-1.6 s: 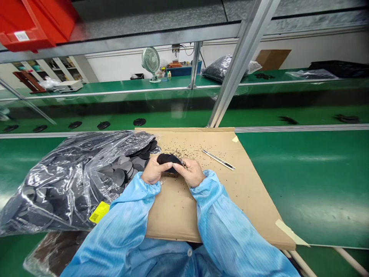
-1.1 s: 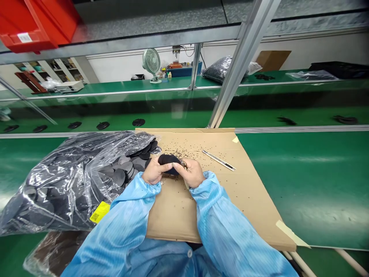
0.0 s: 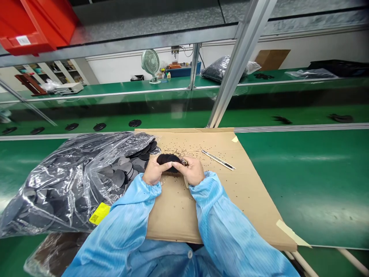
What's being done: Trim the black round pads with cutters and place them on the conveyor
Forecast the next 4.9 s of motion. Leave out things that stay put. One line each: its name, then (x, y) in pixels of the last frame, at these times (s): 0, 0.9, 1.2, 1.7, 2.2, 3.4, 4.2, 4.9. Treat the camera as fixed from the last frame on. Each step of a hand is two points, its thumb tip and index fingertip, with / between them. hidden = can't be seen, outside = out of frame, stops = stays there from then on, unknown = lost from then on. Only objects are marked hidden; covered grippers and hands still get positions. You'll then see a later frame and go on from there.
cream-handled cutters: (185, 166) (181, 167) (182, 168) (187, 175) (186, 174) (188, 180) (188, 181) (186, 180)
left hand: (174, 163)/(174, 158) (168, 157)/(172, 159) (170, 157)/(173, 158) (170, 162)/(162, 160) (168, 165)/(168, 165) (171, 165)/(163, 162) stops
right hand: (173, 162)/(178, 167) (173, 164)/(169, 161) (175, 163)/(170, 161) (177, 158)/(177, 155) (180, 160)/(180, 157) (178, 165)/(175, 157) stops

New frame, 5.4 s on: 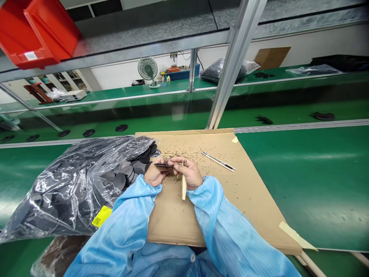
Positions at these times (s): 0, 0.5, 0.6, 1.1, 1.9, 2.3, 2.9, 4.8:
stack of black round pads: (163, 165) (164, 165) (164, 165) (161, 166) (159, 167) (161, 167) (164, 133) (147, 129)
cream-handled cutters: (184, 182) (184, 181) (184, 181) (182, 184) (178, 190) (180, 186) (189, 170) hidden
left hand: (172, 168)/(162, 164) (171, 167)/(165, 164) (171, 167)/(166, 164) (166, 162)/(161, 160) (161, 158)/(161, 152) (161, 159)/(160, 157) (163, 131)/(160, 129) unknown
right hand: (174, 166)/(172, 160) (174, 164)/(173, 160) (174, 165)/(173, 160) (171, 169)/(170, 164) (165, 176)/(163, 175) (168, 171)/(168, 168) (189, 155)/(190, 153) unknown

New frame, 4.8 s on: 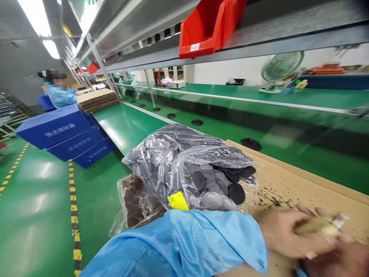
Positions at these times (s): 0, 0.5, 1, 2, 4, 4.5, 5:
cream-handled cutters: hidden (299, 215) (296, 217) (293, 216) (328, 265) (319, 270) (319, 270)

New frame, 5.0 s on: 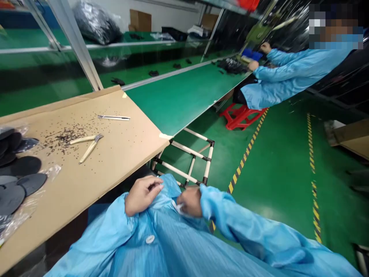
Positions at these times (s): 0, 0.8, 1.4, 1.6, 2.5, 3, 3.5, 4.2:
white tissue: (179, 208) (155, 178) (154, 180) (154, 183) (145, 185) (146, 185) (150, 189) (120, 178)
white tissue: hidden hidden hidden hidden (178, 189) (179, 209) hidden hidden
left hand: (162, 185)/(164, 184) (153, 177)/(153, 173) (156, 183)/(155, 173) (154, 182)/(155, 172) (144, 174)/(145, 173) (145, 175)/(145, 174) (150, 182)/(152, 177) (103, 180)/(110, 172)
right hand: (170, 193)/(174, 194) (160, 176)/(159, 176) (158, 178)/(159, 176) (161, 174)/(164, 173) (174, 184)/(172, 180) (182, 215)/(175, 209) unknown

